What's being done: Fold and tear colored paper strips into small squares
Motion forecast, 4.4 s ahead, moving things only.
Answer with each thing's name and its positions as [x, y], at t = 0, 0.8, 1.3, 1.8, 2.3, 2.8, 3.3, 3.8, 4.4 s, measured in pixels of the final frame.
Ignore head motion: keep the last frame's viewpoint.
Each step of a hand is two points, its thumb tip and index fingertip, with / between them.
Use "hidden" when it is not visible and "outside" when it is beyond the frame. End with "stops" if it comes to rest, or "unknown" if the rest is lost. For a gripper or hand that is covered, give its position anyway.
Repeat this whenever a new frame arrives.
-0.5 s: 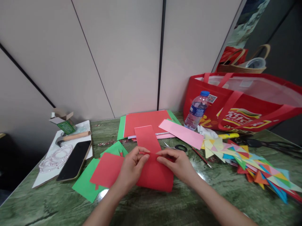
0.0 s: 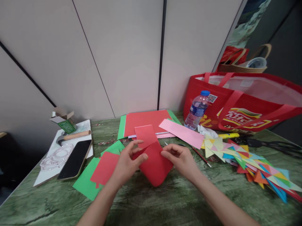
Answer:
red paper strip: [155, 163] [156, 153] [156, 153] [155, 155] [154, 156] [154, 157] [153, 157] [157, 151] [158, 147]
left hand: [149, 155]/[146, 144] [151, 153]/[151, 153] [150, 152]/[150, 155] [145, 149]/[144, 153] [143, 147]/[144, 152] [140, 147]/[138, 158] [138, 145]/[141, 153] [151, 153]/[152, 162] [153, 154]/[157, 160]
right hand: [162, 153]/[163, 155] [167, 145]/[167, 147] [168, 145]/[168, 146] [165, 146]/[166, 149] [165, 147]/[166, 149] [165, 148]/[165, 150] [164, 148]/[164, 151] [167, 144]/[168, 146] [171, 142]/[170, 143]

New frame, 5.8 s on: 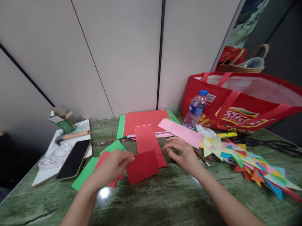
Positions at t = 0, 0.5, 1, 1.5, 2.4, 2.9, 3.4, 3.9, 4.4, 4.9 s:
red paper strip: [143, 167] [113, 163] [109, 164] stops
red paper strip: [147, 141] [147, 141] [147, 141] [148, 150] [152, 166] [154, 166] [153, 166] [153, 164] [153, 164] [156, 165]
left hand: [134, 157]/[127, 169] [111, 156]/[104, 162] [116, 144]/[116, 147] [132, 142]/[133, 147] [144, 156]/[146, 144] [148, 154]/[150, 145] [147, 152]/[148, 148] [147, 152]/[149, 149] stops
right hand: [168, 148]/[163, 150] [157, 170]/[149, 153] [157, 169]/[150, 161] [158, 155]/[153, 155] [159, 153]/[157, 154] [160, 154]/[154, 150] [160, 155]/[153, 151] [159, 154]/[154, 151] [159, 155]/[156, 150] [159, 155]/[159, 152]

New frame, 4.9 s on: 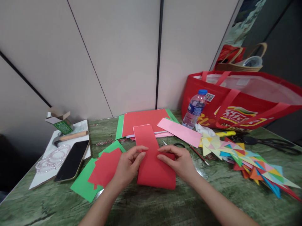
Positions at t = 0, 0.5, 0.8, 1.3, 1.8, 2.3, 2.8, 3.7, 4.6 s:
red paper strip: [156, 169] [156, 169] [156, 170] [156, 170] [153, 176] [153, 154] [154, 153] [155, 153] [153, 155]
left hand: [145, 153]/[147, 151] [145, 153]/[147, 152] [145, 153]/[145, 148] [145, 154]/[146, 152] [147, 157]/[150, 157] [146, 155]/[150, 145] [149, 154]/[145, 153] [149, 154]/[150, 155] [142, 149]/[145, 149]
right hand: [159, 156]/[158, 153] [159, 155]/[158, 153] [159, 156]/[158, 153] [158, 156]/[156, 153] [157, 162]/[159, 165] [164, 146]/[164, 149] stops

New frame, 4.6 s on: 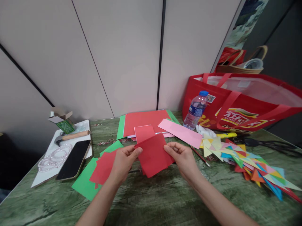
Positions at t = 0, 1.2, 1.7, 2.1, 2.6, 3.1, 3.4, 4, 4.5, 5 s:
red paper strip: [154, 155] [155, 154] [155, 155] [155, 154] [155, 154] [160, 149] [159, 150] [159, 148] [157, 145] [156, 177]
right hand: [165, 147]/[165, 149] [166, 146]/[166, 147] [167, 146]/[166, 147] [167, 146]/[167, 146] [168, 146]/[167, 146] [170, 142]/[170, 143] [168, 144]/[168, 145] [169, 143]/[169, 143] [168, 144]/[168, 143] [157, 165]/[151, 165]

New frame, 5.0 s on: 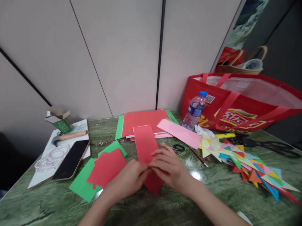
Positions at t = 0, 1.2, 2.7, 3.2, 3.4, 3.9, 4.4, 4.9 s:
red paper strip: [153, 180] [139, 161] [106, 169] stops
red paper strip: [146, 144] [146, 144] [144, 169] [152, 173] [152, 172] stops
left hand: [150, 170]/[145, 182] [131, 152]/[130, 160] [142, 155]/[145, 151] [152, 161]/[153, 156] [150, 156]/[151, 155] [146, 154]/[147, 148] stops
right hand: [155, 167]/[149, 167] [153, 160]/[154, 162] [154, 163]/[152, 167] [158, 157]/[155, 154] [158, 157]/[153, 152] [156, 159]/[152, 154] [156, 159]/[153, 153] [156, 159]/[155, 155]

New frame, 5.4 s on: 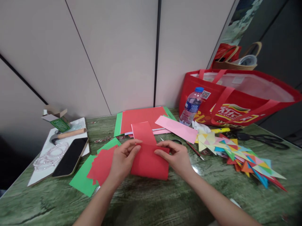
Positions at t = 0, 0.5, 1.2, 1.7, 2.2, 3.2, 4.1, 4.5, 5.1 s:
red paper strip: [150, 161] [150, 162] [150, 165] [150, 168] [152, 151] [153, 146] stops
left hand: [141, 146]/[142, 144] [141, 146]/[142, 144] [143, 149]/[144, 147] [145, 152]/[146, 148] [149, 154]/[149, 145] [144, 147]/[145, 150] [140, 144]/[140, 150] [137, 142]/[139, 144] [139, 142]/[142, 147]
right hand: [156, 150]/[157, 148] [156, 150]/[157, 147] [155, 153]/[152, 151] [155, 155]/[154, 159] [161, 142]/[161, 144] [164, 140]/[163, 141] stops

